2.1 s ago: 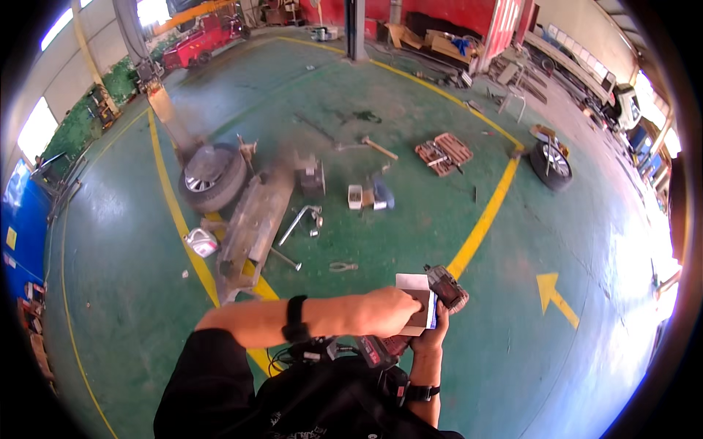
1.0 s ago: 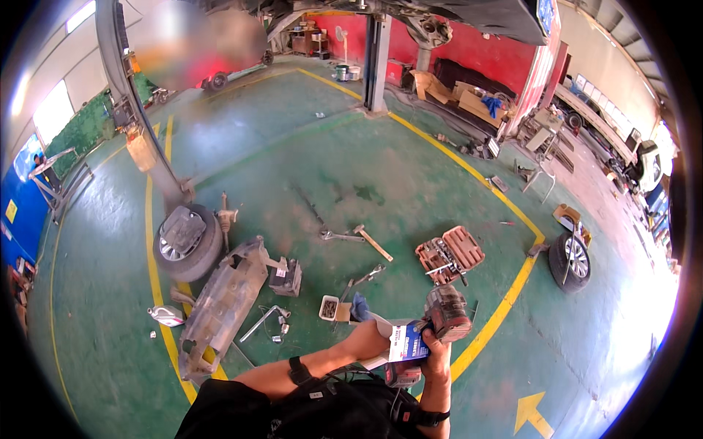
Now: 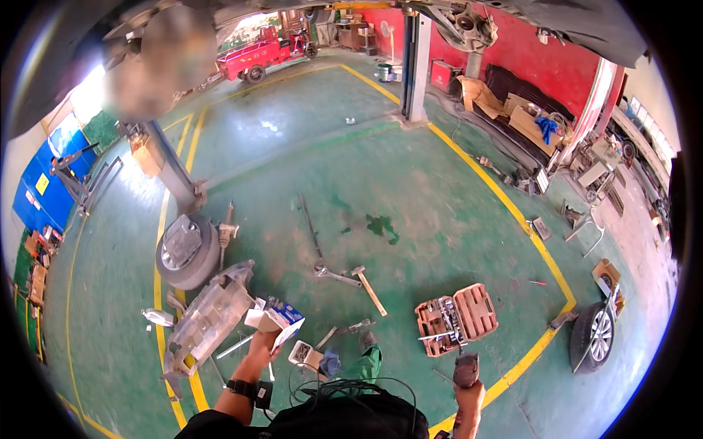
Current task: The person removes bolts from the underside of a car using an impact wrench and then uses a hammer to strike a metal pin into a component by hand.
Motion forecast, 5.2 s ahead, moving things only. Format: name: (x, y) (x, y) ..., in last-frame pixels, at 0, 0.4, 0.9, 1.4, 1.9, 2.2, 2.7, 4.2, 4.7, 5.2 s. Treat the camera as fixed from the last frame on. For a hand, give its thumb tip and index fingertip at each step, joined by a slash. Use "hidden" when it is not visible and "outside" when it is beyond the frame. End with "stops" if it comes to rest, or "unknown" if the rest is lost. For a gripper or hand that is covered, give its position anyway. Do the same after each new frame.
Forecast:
red cordless impact wrench: (467, 371) (466, 372) (446, 351) hidden hidden hidden hidden (460, 188) (396, 151) (382, 154)
small blue and white carton: (278, 323) (287, 303) (279, 313) (316, 269) (320, 274) (320, 286) (324, 297) (332, 246) stops
left hand: (279, 328)/(281, 336) (299, 302)/(296, 309) (295, 302)/(296, 303) (340, 242)/(339, 244) (339, 251)/(336, 253) (340, 262)/(338, 266) (344, 272)/(342, 275) (344, 247)/(353, 251) (331, 192)/(336, 185) (353, 171)/(358, 166)
right hand: (457, 387)/(467, 383) (452, 378)/(462, 365) (443, 348)/(446, 338) (463, 311)/(465, 314) (454, 244)/(456, 244) (444, 241)/(444, 241) (447, 250)/(445, 247) (469, 194)/(472, 191) (403, 158)/(400, 157) (388, 159)/(380, 161)

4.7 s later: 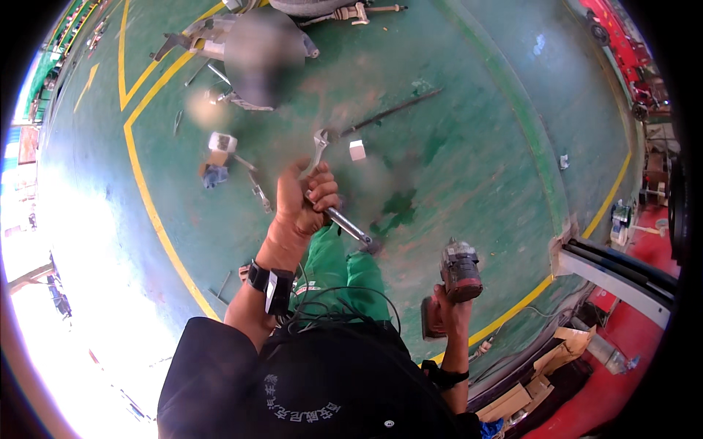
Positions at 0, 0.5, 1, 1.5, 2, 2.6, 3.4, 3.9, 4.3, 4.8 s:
red cordless impact wrench: (459, 274) (420, 262) (435, 271) (422, 290) (382, 319) (318, 303) (282, 331) (274, 269) (278, 249) (280, 263)
short chrome extension bar: (347, 225) (376, 240) hidden hidden hidden hidden hidden (269, 312) (288, 272) (289, 272)
left hand: (309, 157)/(320, 168) (373, 196)/(382, 209) (414, 223)/(436, 230) (391, 236)/(391, 255) (331, 290)/(332, 307) (258, 296)/(280, 313) (259, 342)/(276, 331) (252, 286)/(271, 271) (275, 259)/(283, 250) (279, 267)/(288, 266)
right hand: (438, 288)/(446, 280) (392, 279)/(401, 257) (405, 280)/(422, 261) (412, 314)/(419, 292) (391, 343)/(388, 321) (350, 321)/(345, 304) (298, 336)/(288, 331) (289, 263)/(283, 266) (279, 239)/(274, 244) (280, 204)/(276, 194)

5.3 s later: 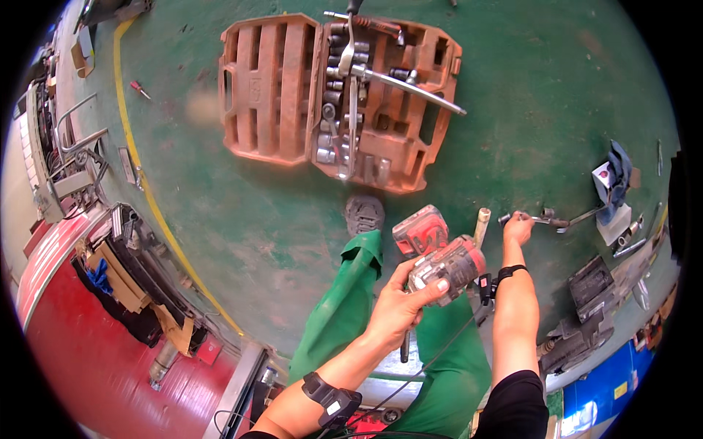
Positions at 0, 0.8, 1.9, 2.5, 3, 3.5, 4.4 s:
red cordless impact wrench: (444, 261) (448, 260) (418, 230) (433, 328) outside hidden hidden
short chrome extension bar: (405, 346) (404, 343) (386, 321) (340, 408) hidden hidden hidden
small steel socket: (505, 218) (483, 168) (447, 149) hidden hidden outside (493, 438)
left hand: (444, 280)/(429, 260) (450, 284)/(430, 260) (413, 256)/(401, 237) (414, 349)/(404, 324) outside unknown
right hand: (517, 212)/(523, 216) (475, 169)/(493, 166) (442, 158)/(442, 144) (492, 374)/(488, 372) (423, 419)/(421, 416) outside/(420, 436) (504, 436)/(502, 432)

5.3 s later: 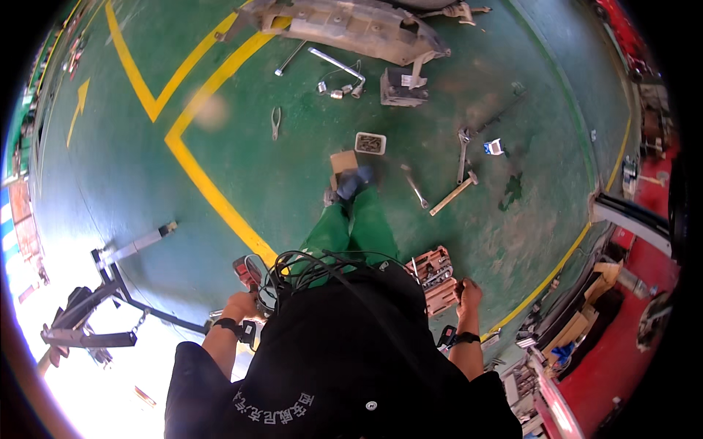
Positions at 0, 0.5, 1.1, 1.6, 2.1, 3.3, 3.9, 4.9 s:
red cordless impact wrench: (248, 277) (250, 241) (248, 231) (323, 235) (442, 279) (395, 298) (406, 298) (406, 294)
short chrome extension bar: (251, 304) (201, 262) hidden hidden (446, 269) (410, 241) (411, 245) hidden
small steel socket: (459, 289) (445, 300) (428, 313) (428, 325) hidden hidden hidden hidden
left hand: (264, 322)/(255, 300) (239, 284)/(238, 270) (249, 266)/(245, 241) (318, 237)/(315, 225) (454, 278)/(450, 259) (419, 247)/(416, 245) (417, 248)/(418, 247) (422, 235)/(426, 231)
right hand: (464, 280)/(462, 281) (439, 303)/(437, 302) (435, 307)/(433, 303) (429, 323)/(429, 320) (430, 306)/(452, 295) (400, 295)/(398, 291) (411, 292)/(408, 289) (410, 290)/(408, 288)

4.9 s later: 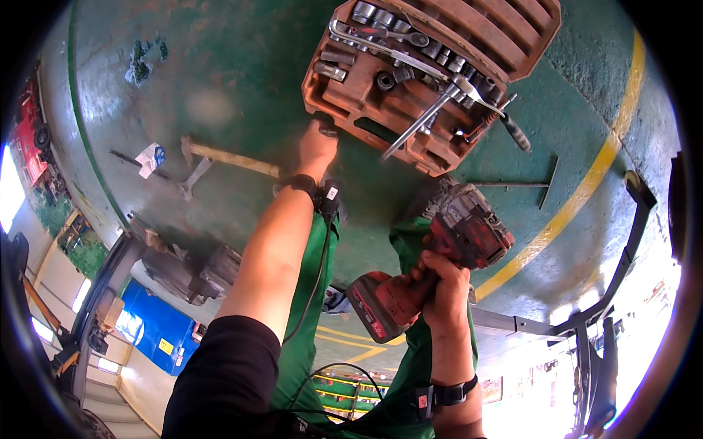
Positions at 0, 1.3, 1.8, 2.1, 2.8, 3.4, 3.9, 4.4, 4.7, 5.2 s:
red cordless impact wrench: (450, 244) (468, 246) (468, 244) (470, 242) (468, 240) (467, 240) (465, 238) (463, 238) (461, 230) (475, 236)
short chrome extension bar: hidden hidden hidden hidden hidden hidden hidden (393, 168) (399, 229) (417, 116)
black-handled ratchet with long extension: (483, 102) (501, 102) (533, 59) stops
red-handled ratchet: (390, 35) (390, 35) (408, 37) (408, 37) outside stops
L-shaped steel wrench bar: (376, 47) (376, 47) (376, 47) (376, 47) (376, 47) (444, 10) (447, 2) stops
left hand: (334, 135)/(325, 126) (458, 94)/(448, 85) (392, 43)/(398, 20) (386, 40)/(397, 16) (421, 36)/(426, 22) (432, 15)/(431, 5) (405, 94)/(399, 73) (379, 82)/(390, 94) (383, 156)/(394, 166) (423, 123)/(414, 111)
right hand: (428, 255)/(430, 240) (442, 254)/(445, 240) (444, 253)/(444, 238) (447, 253)/(447, 239) (440, 253)/(445, 233) (439, 252)/(443, 237) (439, 251)/(442, 236) (434, 242)/(433, 230) (432, 234)/(429, 226) (451, 234)/(447, 229)

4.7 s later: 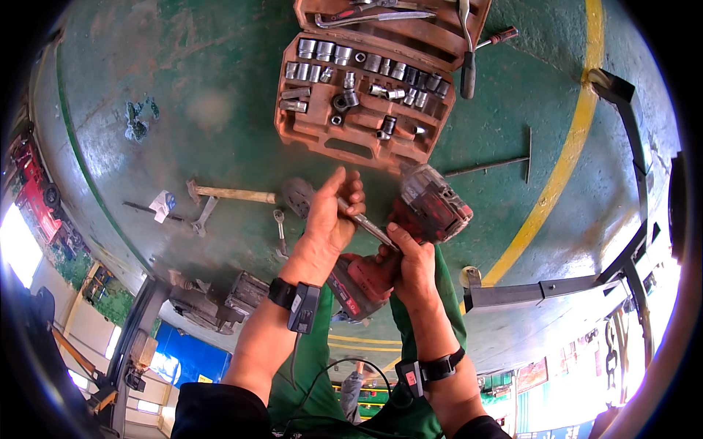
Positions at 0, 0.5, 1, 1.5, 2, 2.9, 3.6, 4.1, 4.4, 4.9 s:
red cordless impact wrench: (423, 217) (441, 220) (459, 220) (454, 222) (450, 218) (293, 381) hidden (65, 368) hidden hidden
short chrome extension bar: (370, 227) (376, 124) (345, 110) (345, 110) (345, 110) hidden hidden hidden hidden hidden
black impact socket: (422, 80) (422, 80) (418, 78) (415, 76) (414, 81) outside (164, 422) (79, 403) hidden hidden
left hand: (342, 168)/(355, 175) (382, 129)/(372, 120) (424, 87)/(434, 67) (405, 81)/(406, 67) (421, 89)/(414, 76) outside (169, 415)/(167, 404) (81, 400)/(76, 389) unknown
right hand: (395, 225)/(394, 220) (415, 223)/(414, 219) (433, 225)/(432, 222) (429, 227)/(427, 224) (426, 225)/(425, 222) (272, 377)/(274, 363) (133, 429)/(145, 436) (46, 342)/(60, 354) unknown

